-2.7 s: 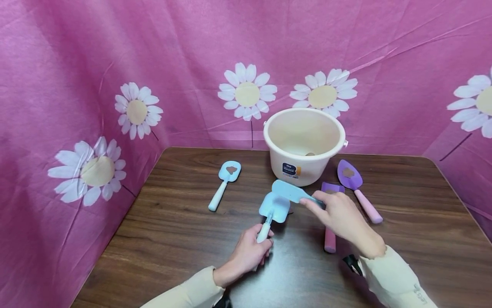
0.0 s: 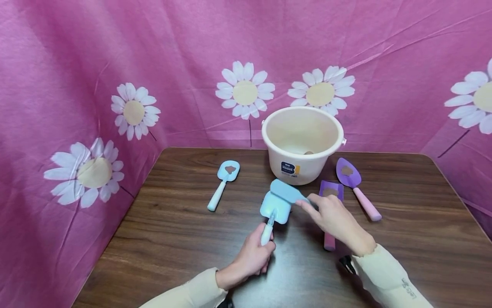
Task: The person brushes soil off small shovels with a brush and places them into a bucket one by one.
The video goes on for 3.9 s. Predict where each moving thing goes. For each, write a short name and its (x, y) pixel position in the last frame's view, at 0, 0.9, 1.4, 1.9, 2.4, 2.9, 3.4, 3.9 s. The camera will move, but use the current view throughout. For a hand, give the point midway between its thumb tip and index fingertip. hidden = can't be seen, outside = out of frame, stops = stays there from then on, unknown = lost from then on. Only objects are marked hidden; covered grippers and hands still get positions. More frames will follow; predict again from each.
light blue brush: (292, 194) (294, 199) (299, 183) (275, 213) (291, 191) (281, 217) (295, 196) (276, 210)
right hand: (311, 210) (314, 213) (316, 198) (296, 223) (309, 206) (304, 227) (313, 211) (298, 222)

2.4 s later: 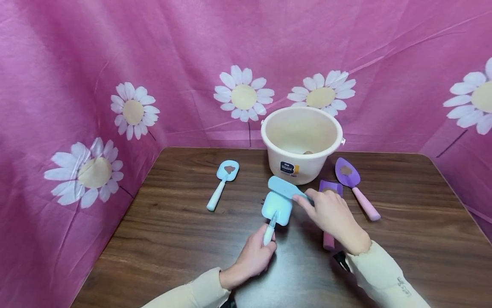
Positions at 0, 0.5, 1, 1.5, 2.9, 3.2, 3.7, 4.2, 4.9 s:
light blue brush: (291, 191) (281, 217) (294, 196) (276, 210) (276, 209) (293, 194) (284, 207) (289, 206) (305, 201)
right hand: (309, 205) (304, 226) (313, 211) (298, 221) (297, 219) (310, 207) (302, 219) (305, 216) (318, 213)

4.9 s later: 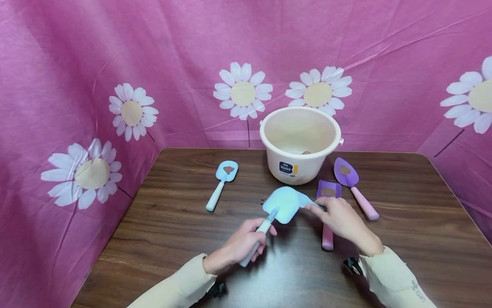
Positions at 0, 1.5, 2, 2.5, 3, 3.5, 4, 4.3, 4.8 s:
light blue shovel: (270, 219) (277, 145) (282, 139) (283, 143) stops
left hand: (275, 241) (276, 151) (280, 142) (255, 136) (222, 152) (219, 177) (224, 194) (223, 195) (226, 193)

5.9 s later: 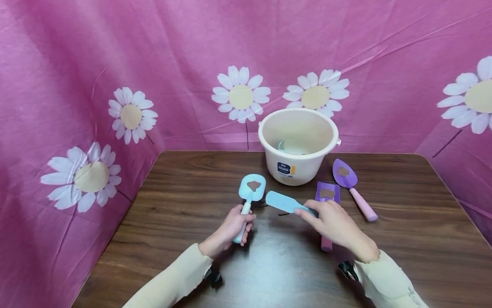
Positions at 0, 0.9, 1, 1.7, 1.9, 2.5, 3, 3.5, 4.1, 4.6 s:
light blue brush: (290, 204) (280, 211) (280, 211) (286, 203) (287, 203) (291, 195) (285, 208) (287, 201) (298, 186) (283, 208)
light blue shovel: (248, 202) (264, 221) (264, 221) (268, 221) (267, 222) stops
left hand: (258, 218) (277, 240) (277, 241) (279, 244) (279, 244) (279, 243) (277, 245) stops
right hand: (306, 217) (296, 222) (297, 222) (307, 216) (307, 216) (305, 210) (308, 220) (309, 215) (309, 203) (306, 220)

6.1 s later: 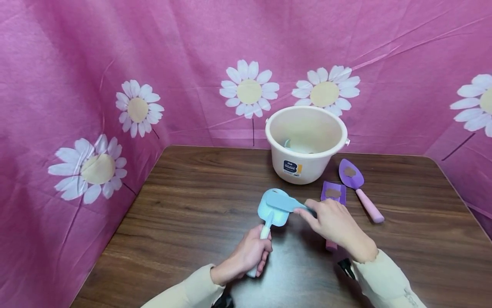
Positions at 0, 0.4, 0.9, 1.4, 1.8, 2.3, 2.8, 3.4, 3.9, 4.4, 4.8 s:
light blue brush: (288, 204) (297, 190) (279, 218) (286, 213) (291, 200) (284, 216) (293, 197) (287, 216) (299, 196) (306, 190) (309, 188)
left hand: (277, 249) (274, 252) (273, 250) (276, 252) (280, 251) (281, 253) (282, 253) (281, 253) (282, 255) (281, 243) (276, 236)
right hand: (310, 218) (316, 206) (302, 228) (308, 224) (312, 216) (306, 227) (315, 213) (310, 227) (319, 210) (327, 207) (329, 205)

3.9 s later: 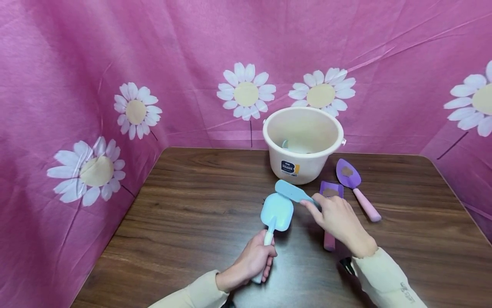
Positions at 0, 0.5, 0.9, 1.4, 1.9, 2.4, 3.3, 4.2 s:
light blue brush: (297, 195) (304, 189) (307, 187) (307, 186) (298, 194) (280, 215) (296, 194) (292, 198)
left hand: (281, 253) (280, 242) (275, 235) (272, 231) (277, 234) (280, 239) (276, 242) (277, 243)
right hand: (317, 209) (325, 206) (327, 203) (326, 203) (320, 211) (300, 227) (317, 210) (316, 214)

